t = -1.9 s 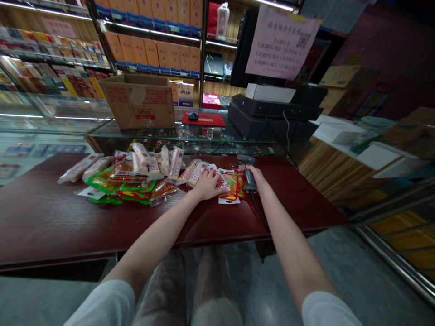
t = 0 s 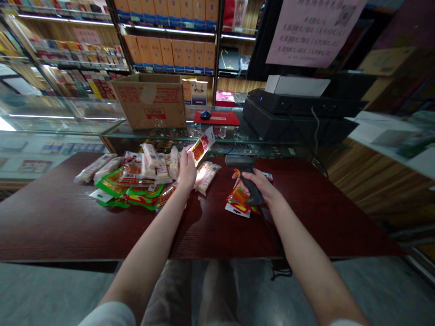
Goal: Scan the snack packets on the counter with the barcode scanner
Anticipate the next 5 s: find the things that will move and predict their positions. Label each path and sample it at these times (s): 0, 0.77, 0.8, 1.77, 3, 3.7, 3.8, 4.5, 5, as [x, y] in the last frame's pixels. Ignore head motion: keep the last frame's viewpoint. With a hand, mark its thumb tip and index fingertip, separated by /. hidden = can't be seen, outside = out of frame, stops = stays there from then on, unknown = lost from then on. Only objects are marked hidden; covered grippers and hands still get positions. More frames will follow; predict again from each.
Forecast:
dark barcode scanner: [247, 178] [273, 169] [273, 169] [250, 177] [251, 178] [280, 180] [281, 177] [274, 177] [272, 176]
white and red snack packet: [201, 147] [203, 160] [203, 160] [203, 160] [203, 160] [203, 160] [203, 160] [203, 160] hidden
red and yellow snack packet: [239, 195] [250, 193] [249, 193] [199, 156] [204, 163] [207, 174] stops
red and yellow snack packet: hidden hidden hidden [244, 196] [244, 196] [250, 192] [248, 192] [243, 184] [212, 154]
left hand: [190, 150]/[195, 146] [245, 205]/[238, 191] [243, 205]/[238, 191] [198, 157]/[197, 155] [195, 157]/[197, 156] [239, 201]/[231, 188] [232, 195]/[229, 189] [228, 185]/[231, 178] [215, 167]/[210, 157]
right hand: [241, 173]/[236, 178] [269, 161]/[265, 161] [269, 161]/[265, 161] [244, 174]/[240, 176] [247, 176]/[241, 175] [270, 167]/[269, 171] [270, 167]/[269, 170] [263, 168]/[262, 172] [264, 168]/[260, 169]

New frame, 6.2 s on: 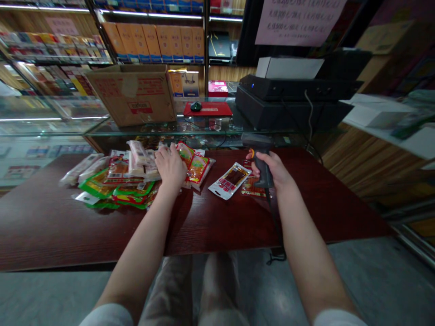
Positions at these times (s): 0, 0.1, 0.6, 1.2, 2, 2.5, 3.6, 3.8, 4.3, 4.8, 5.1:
dark barcode scanner: [261, 161] [263, 157] [276, 158] [273, 157] [250, 163] [270, 166] [253, 163] [252, 160] [255, 160] [235, 172] [236, 171]
red and yellow snack packet: [185, 156] [189, 157] [191, 164] [191, 164] [191, 164] [191, 164] [191, 164] [191, 164] hidden hidden hidden
white packet with dark snack window: [230, 180] [230, 180] [230, 180] [216, 161] [209, 154] [196, 158] [190, 161] [190, 161] [190, 161] hidden hidden
clear red spicy strip packet: [253, 181] [253, 181] [253, 181] [253, 181] [253, 181] [253, 181] [230, 170] [227, 169] [209, 151] [186, 143] [185, 144]
left hand: [181, 160]/[178, 143] [189, 161]/[190, 149] [224, 177]/[219, 165] [215, 170]/[213, 158] [204, 166]/[206, 155] [192, 162]/[195, 155] [239, 189]/[228, 174] [235, 178]/[229, 173] [204, 157]/[214, 155] [185, 155]/[194, 148] [187, 155]/[193, 149]
right hand: [255, 153]/[252, 155] [257, 153]/[254, 153] [268, 150]/[268, 152] [266, 151]/[265, 154] [244, 160]/[244, 163] [261, 161]/[263, 163] [251, 154]/[247, 155] [251, 150]/[246, 153] [253, 153]/[248, 153] [231, 173]/[227, 170] [230, 172]/[227, 171]

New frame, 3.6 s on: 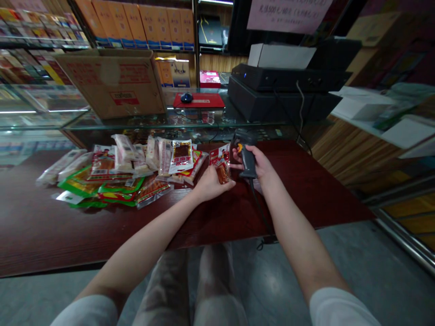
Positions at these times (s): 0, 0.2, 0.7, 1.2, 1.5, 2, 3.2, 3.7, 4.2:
dark barcode scanner: [245, 156] [245, 153] [247, 153] [227, 165] [228, 164] [235, 160] hidden hidden [200, 172]
clear red spicy strip packet: [221, 163] [218, 162] [198, 143] [176, 135] [176, 136] [169, 123] hidden hidden [148, 194]
pile of assorted snack packets: [112, 173] [112, 173] [112, 173] [112, 173] [112, 173] [112, 173] [123, 174] [137, 180] [125, 186]
left hand: [232, 182]/[221, 168] [227, 171]/[221, 167] [195, 150]/[205, 149] [175, 149]/[184, 141] [177, 148]/[184, 142] [185, 152]/[169, 133] [100, 162]/[101, 158] [111, 175]/[114, 168] [87, 173]/[86, 163]
right hand: [243, 146]/[239, 148] [244, 143]/[238, 146] [245, 145]/[240, 145] [223, 166]/[219, 163] [222, 165]/[219, 164] [232, 155]/[227, 154] unknown

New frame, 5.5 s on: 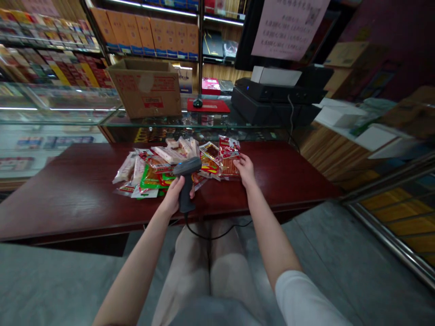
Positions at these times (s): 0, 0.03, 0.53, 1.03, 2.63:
dark barcode scanner: [186, 179] [187, 180] [210, 184] [210, 185] [206, 162]
clear red spicy strip packet: [229, 156] [231, 156] [266, 163] [261, 162] [277, 163]
left hand: [184, 175]/[194, 182] [185, 176]/[195, 183] [207, 180]/[216, 187] [210, 180]/[217, 185] [201, 152]/[215, 164]
right hand: [233, 159]/[238, 154] [235, 159]/[240, 155] [264, 159]/[252, 154] [258, 156]/[247, 151] unknown

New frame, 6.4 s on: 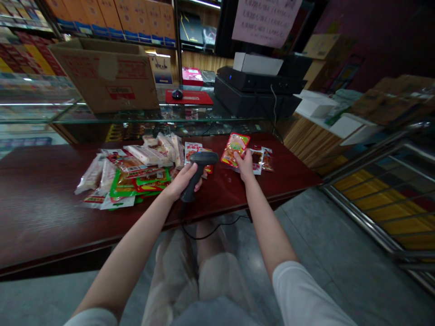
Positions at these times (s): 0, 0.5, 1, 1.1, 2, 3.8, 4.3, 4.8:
dark barcode scanner: [198, 170] [186, 157] [177, 151] [177, 154] [181, 157] [167, 149] [172, 152] [175, 153]
white and red snack packet: [193, 149] [193, 149] [193, 149] [193, 149] [193, 149] [202, 148] [214, 152] [217, 154]
red and yellow snack packet: [207, 168] [207, 168] [201, 157] [200, 158] [240, 146] [253, 153] stops
red and yellow snack packet: [235, 150] [250, 150] [256, 156] [256, 156] [256, 156] hidden hidden hidden
left hand: [198, 164]/[203, 170] [186, 146]/[193, 155] [179, 144]/[181, 151] [180, 145]/[182, 153] [183, 149]/[186, 156] [167, 138]/[175, 145] [173, 142]/[180, 149] [177, 145]/[184, 153]
right hand: [234, 152]/[239, 151] [251, 151]/[256, 143] [205, 162]/[212, 163] [205, 163]/[212, 162] [245, 142]/[240, 145] [206, 159]/[209, 151] [211, 161]/[216, 156] [212, 163]/[219, 151]

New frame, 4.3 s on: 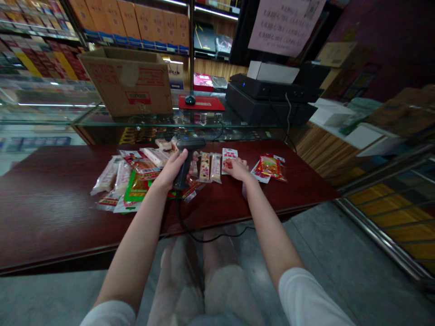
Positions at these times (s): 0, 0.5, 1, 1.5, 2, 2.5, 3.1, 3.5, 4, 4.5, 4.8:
dark barcode scanner: [186, 158] [189, 159] [190, 160] [200, 166] [210, 173] [194, 160] [194, 160] [197, 162] [201, 166] [193, 160] [189, 157]
white and red snack packet: [230, 160] [232, 162] [233, 156] [246, 148] [246, 148] [259, 146] [261, 166] stops
pale pink wrapped snack bar: [216, 168] [216, 168] [216, 168] [216, 168] [216, 168] [216, 168] [216, 163] [229, 155] [225, 155] [235, 147] [243, 150]
left hand: [188, 148]/[194, 156] [192, 151]/[198, 159] [193, 151]/[198, 161] [205, 159]/[203, 165] [217, 169]/[214, 176] [196, 151]/[201, 159] [195, 150]/[203, 159] [200, 153]/[204, 163] [208, 160]/[206, 167] [195, 149]/[202, 160] [189, 146]/[198, 157]
right hand: [221, 167]/[226, 163] [222, 170]/[230, 158] [223, 164]/[227, 155] [243, 152]/[244, 149] [243, 149]/[239, 148] [263, 154]/[261, 145] [206, 170]/[216, 166] [235, 167]/[234, 155] [231, 169]/[230, 157] [247, 149]/[242, 144] [218, 155]/[223, 145]

